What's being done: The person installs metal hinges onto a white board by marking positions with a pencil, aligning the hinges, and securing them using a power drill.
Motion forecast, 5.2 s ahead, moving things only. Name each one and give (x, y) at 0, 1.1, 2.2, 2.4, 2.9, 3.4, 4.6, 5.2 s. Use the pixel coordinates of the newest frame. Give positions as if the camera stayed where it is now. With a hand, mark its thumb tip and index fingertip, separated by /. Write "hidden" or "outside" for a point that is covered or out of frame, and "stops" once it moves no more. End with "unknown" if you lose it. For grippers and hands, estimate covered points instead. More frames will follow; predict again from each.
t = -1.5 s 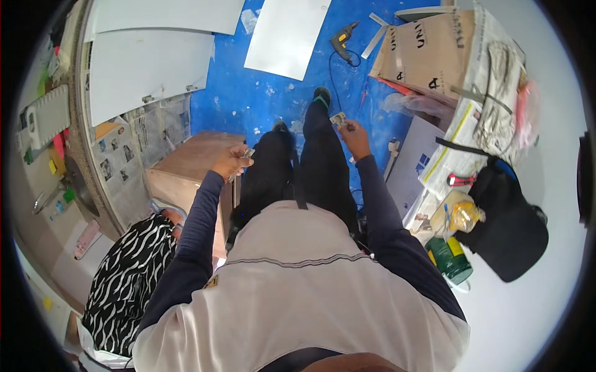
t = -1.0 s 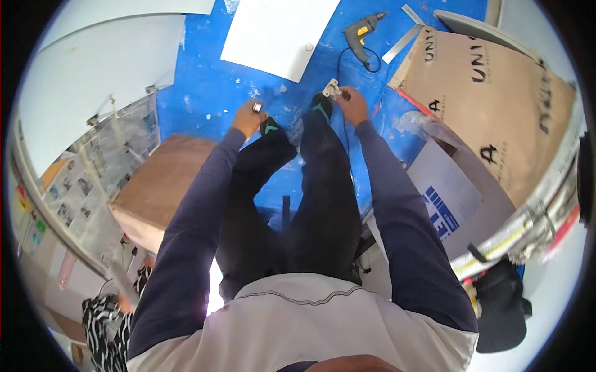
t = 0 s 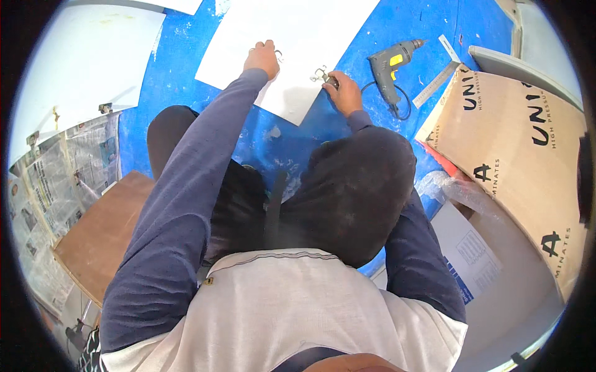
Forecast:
metal cabinet hinge: (277, 54) (263, 63) stops
metal cabinet hinge: (325, 77) (329, 81) (325, 79) (324, 79) (367, 62) (359, 91) (330, 80) (326, 76)
left hand: (273, 58)/(269, 48) (312, 77)/(320, 68) (320, 72)/(306, 64) (317, 72)/(303, 64) (311, 85)/(312, 72) (323, 90)/(326, 84) (316, 70)/(310, 69) (316, 80)/(320, 69)
right hand: (324, 86)/(330, 77) (333, 89)/(338, 82) (327, 86)/(331, 80) (325, 86)/(330, 80) (365, 69)/(363, 68) (353, 98)/(355, 98) (334, 89)/(338, 83) (326, 72)/(336, 77)

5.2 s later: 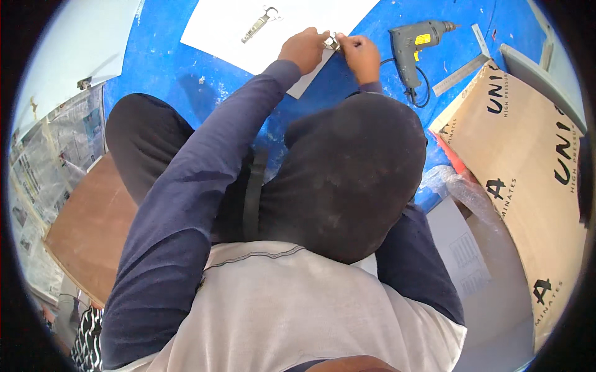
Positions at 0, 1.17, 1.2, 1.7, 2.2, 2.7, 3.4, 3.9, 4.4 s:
left hand: (321, 46)/(327, 34) (323, 37)/(314, 27) (324, 37)/(316, 26) (313, 46)/(331, 35) (307, 39)/(329, 33) (311, 42)/(328, 33) (305, 41)/(329, 31) (311, 44)/(327, 29) (320, 27)/(306, 23)
right hand: (334, 38)/(345, 45) (329, 42)/(341, 40) (329, 43)/(341, 40) (328, 41)/(343, 42) (333, 52)/(339, 44) (328, 54)/(333, 46) (329, 53)/(334, 48) (315, 50)/(329, 36) (314, 51)/(328, 37)

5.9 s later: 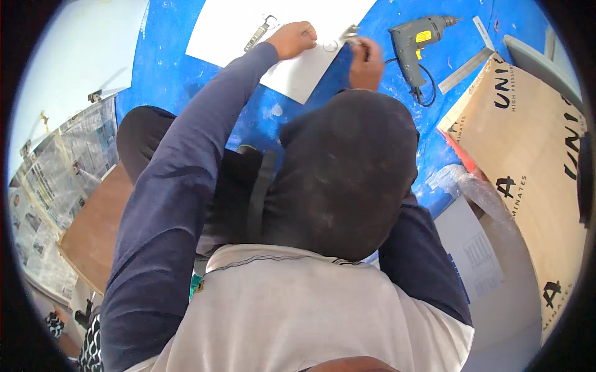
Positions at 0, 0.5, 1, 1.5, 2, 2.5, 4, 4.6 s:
metal cabinet hinge: (351, 35) (365, 82) (363, 85) (362, 85) (361, 84) (361, 84) (362, 84) (367, 83)
left hand: (313, 43)/(312, 38) (320, 65)/(325, 45) (325, 47)/(320, 47) (326, 46)/(321, 46) (323, 44)/(317, 43) (328, 44)/(316, 45) (325, 49)/(318, 53) (329, 47)/(319, 48)
right hand: (352, 45)/(360, 40) (362, 92)/(372, 89) (362, 91)/(371, 89) (361, 91)/(370, 90) (360, 90)/(369, 89) (360, 89)/(369, 88) (362, 90)/(371, 89) (373, 82)/(382, 81)

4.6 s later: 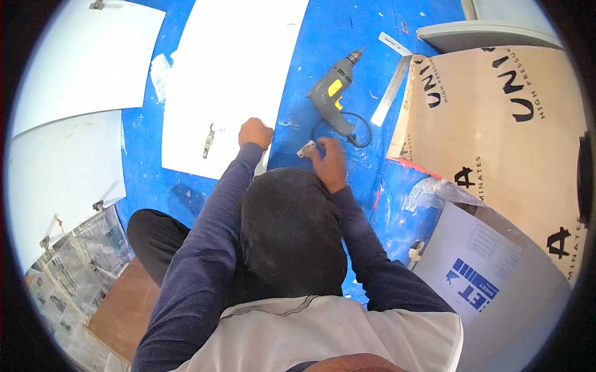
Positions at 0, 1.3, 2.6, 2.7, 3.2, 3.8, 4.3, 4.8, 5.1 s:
small thin metal nail: hidden (262, 148) hidden hidden hidden hidden (262, 129) (255, 122) (256, 128)
left hand: (269, 130)/(262, 134) (263, 150)/(267, 154) (260, 134)/(262, 127) (260, 135)/(262, 127) (259, 128)/(259, 124) (260, 130)/(260, 126) (264, 122)/(259, 120) (251, 124)/(250, 120) (256, 130)/(251, 129)
right hand: (311, 147)/(319, 142) (262, 161)/(259, 165) (267, 145)/(276, 138) stops

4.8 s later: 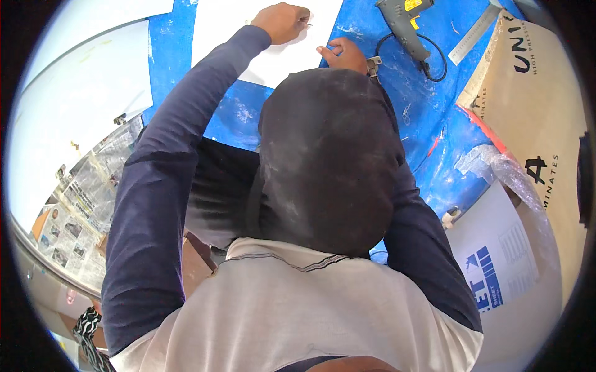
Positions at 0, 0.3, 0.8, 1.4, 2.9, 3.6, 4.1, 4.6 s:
small thin metal nail: (307, 24) (308, 30) (317, 37) (316, 37) hidden (317, 33) (308, 32) (311, 35)
left hand: (302, 25)/(302, 22) (307, 33)/(301, 31) (319, 44)/(319, 51) (311, 38)/(309, 37) (320, 30)/(316, 28) (315, 29)/(314, 26) (303, 30)/(304, 30) (310, 40)/(306, 44)

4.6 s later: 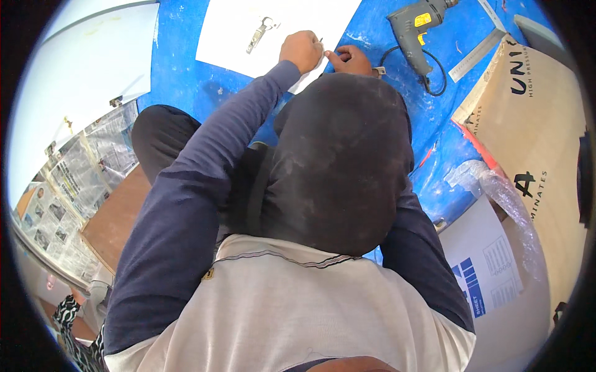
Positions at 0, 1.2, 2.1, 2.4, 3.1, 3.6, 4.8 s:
left hand: (320, 43)/(315, 47) (329, 45)/(326, 39) (325, 44)/(323, 38) (325, 51)/(321, 49) (322, 55)/(319, 49) (325, 58)/(319, 58) (311, 38)/(315, 43)
right hand: (324, 54)/(339, 51) (326, 54)/(339, 52) (326, 54)/(338, 52) (327, 54)/(341, 51) (327, 54)/(339, 51) (334, 47)/(339, 38) (374, 17)/(373, 11)

